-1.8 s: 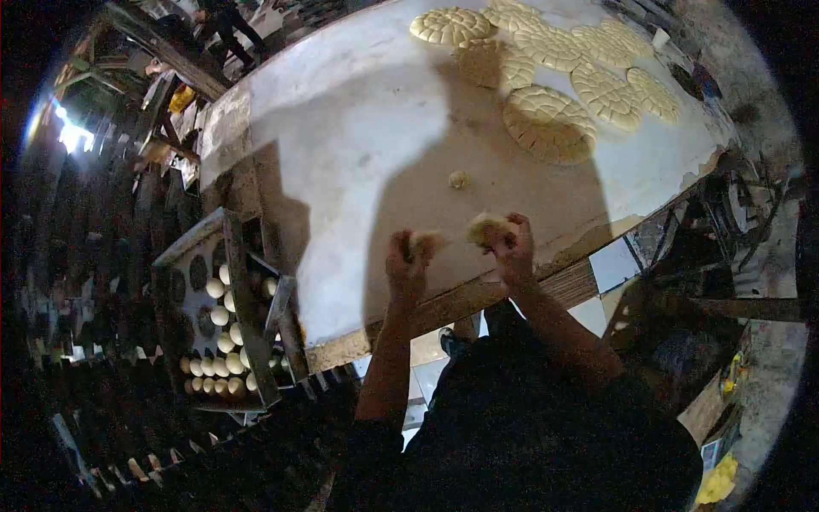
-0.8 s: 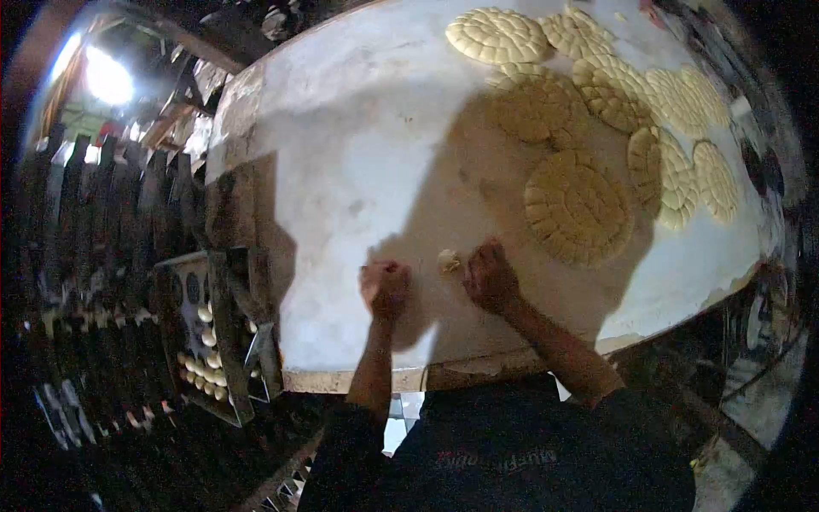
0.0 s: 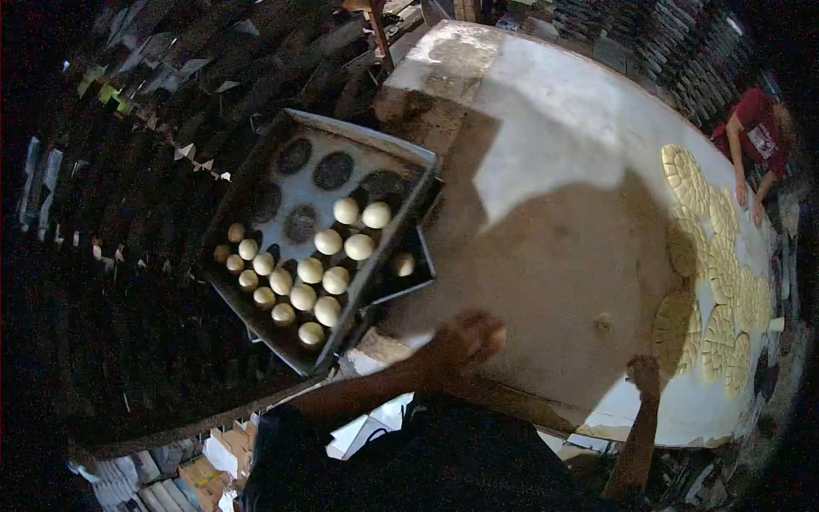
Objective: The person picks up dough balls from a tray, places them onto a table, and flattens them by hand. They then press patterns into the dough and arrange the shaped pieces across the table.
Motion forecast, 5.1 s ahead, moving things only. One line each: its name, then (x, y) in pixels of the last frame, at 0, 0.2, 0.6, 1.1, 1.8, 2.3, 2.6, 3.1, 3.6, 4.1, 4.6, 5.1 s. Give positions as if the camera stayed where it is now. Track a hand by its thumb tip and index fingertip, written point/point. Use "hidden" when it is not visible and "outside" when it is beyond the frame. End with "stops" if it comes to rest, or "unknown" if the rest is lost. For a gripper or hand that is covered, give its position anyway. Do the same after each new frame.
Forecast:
dough piece: (493, 335) (367, 177) (363, 185) hidden hidden (363, 184) stops
dough piece: (639, 371) (543, 264) (433, 205) hidden hidden (392, 189) stops
dough piece: hidden hidden hidden hidden (624, 244) (560, 352) (497, 334) (535, 359) (515, 343) (493, 351) (379, 161) hidden
dough piece: hidden hidden hidden hidden hidden (567, 357) (602, 391) (576, 387) (603, 375) (619, 377) (440, 178) hidden
left hand: (487, 347)/(500, 322) (367, 187)/(365, 163) (364, 175)/(359, 141) (665, 268)/(655, 259) (643, 260)/(633, 240) (577, 369)/(575, 358) (518, 359)/(510, 343) (563, 367)/(564, 362) (546, 348)/(549, 338) (509, 360)/(519, 340) (383, 172)/(381, 143) (584, 224)/(602, 191)
right hand: (627, 364)/(628, 359) (533, 268)/(534, 256) (419, 202)/(423, 187) (611, 375)/(617, 371) (647, 373)/(649, 376) (574, 373)/(588, 366) (613, 395)/(617, 392) (588, 386)/(594, 379) (605, 374)/(612, 364) (610, 370)/(610, 365) (397, 176)/(405, 148) (582, 311)/(589, 308)

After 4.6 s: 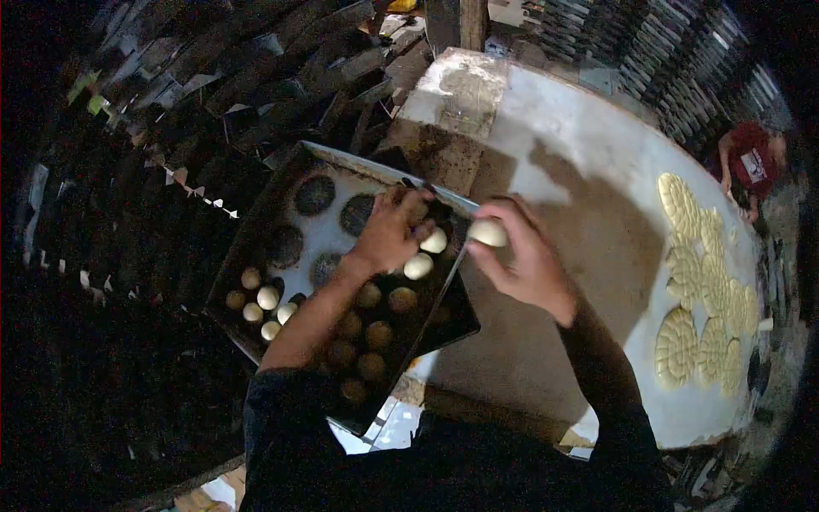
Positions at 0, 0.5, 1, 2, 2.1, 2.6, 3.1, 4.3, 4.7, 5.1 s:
dough piece: (488, 233) hidden hidden (442, 216) stops
dough piece: hidden hidden (666, 276) (547, 381) (532, 392) (557, 392) (551, 381) (300, 345) hidden hidden
dough piece: hidden hidden hidden (631, 421) (632, 423) (607, 412) (625, 395) (361, 303) hidden hidden
left hand: (433, 227)/(428, 194) (619, 278)/(633, 248) (675, 284)/(666, 271) (563, 380)/(558, 376) (541, 394)/(539, 389) (569, 392)/(568, 387) (565, 373)/(564, 365) (319, 327)/(289, 294) (645, 368)/(659, 343) (676, 253)/(663, 254)
right hand: (475, 245)/(482, 216) (600, 343)/(607, 339) (643, 400)/(645, 401) (639, 417)/(638, 413) (641, 418)/(640, 417) (595, 416)/(600, 406) (616, 390)/(621, 383) (365, 307)/(356, 284) (618, 382)/(624, 378) (635, 395)/(639, 393)

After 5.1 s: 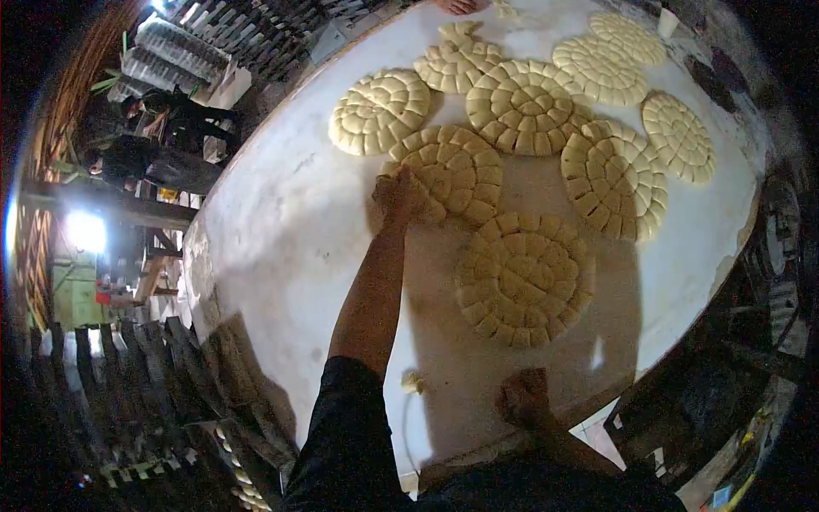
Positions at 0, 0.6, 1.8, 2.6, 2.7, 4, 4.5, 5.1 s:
dough piece: (399, 183) (380, 284) (408, 438) (361, 410) (382, 424) hidden hidden (228, 454)
dough piece: hidden hidden (475, 406) (468, 352) (473, 365) hidden hidden (221, 445)
dough piece: hidden hidden hidden hidden hidden hidden (432, 225) (374, 481)
left hand: (411, 172)/(404, 191) (380, 291)/(371, 290) (423, 432)/(415, 429) (367, 412)/(360, 404) (384, 425)/(375, 415) (300, 365)/(289, 329) (444, 242)/(422, 226) (388, 495)/(373, 468)
right hand: (501, 391)/(507, 384) (496, 383)/(502, 380) (450, 429)/(449, 419) (443, 369)/(443, 356) (449, 380)/(446, 368) (405, 414)/(406, 413) (525, 386)/(530, 380) (417, 467)/(423, 451)

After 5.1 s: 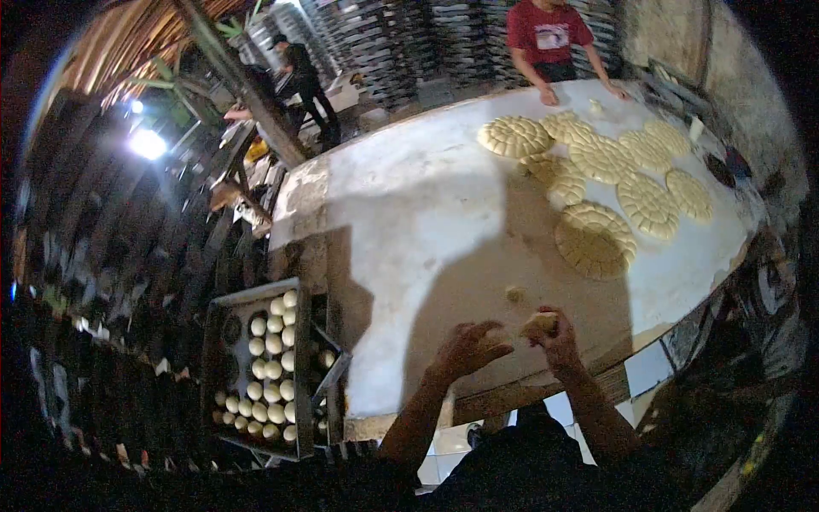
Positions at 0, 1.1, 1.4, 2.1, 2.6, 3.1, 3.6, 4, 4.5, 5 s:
dough piece: (490, 340) (466, 325) (423, 336) (232, 389) (233, 364) hidden hidden hidden hidden hidden
dough piece: (537, 326) (540, 309) (555, 288) (357, 318) (268, 331) hidden hidden hidden hidden hidden
dough piece: hidden hidden hidden hidden hidden hidden (512, 178) (497, 265) (429, 363) (468, 348)
dough piece: hidden hidden hidden hidden hidden hidden hidden hidden (561, 330) (540, 340)
left hand: (509, 346)/(497, 321) (479, 318)/(473, 314) (439, 329)/(436, 322) (238, 384)/(230, 368) (234, 371)/(221, 355) (516, 174)/(513, 173) (517, 174)/(502, 170) (494, 258)/(492, 258) (445, 364)/(439, 361) (485, 341)/(478, 336)
right hand: (535, 325)/(541, 310) (530, 313)/(531, 305) (544, 292)/(546, 287) (351, 319)/(354, 314) (265, 336)/(262, 326) (570, 323)/(577, 322) (597, 318)/(603, 314) (590, 307)/(590, 309) (555, 334)/(565, 323) (528, 347)/(530, 337)

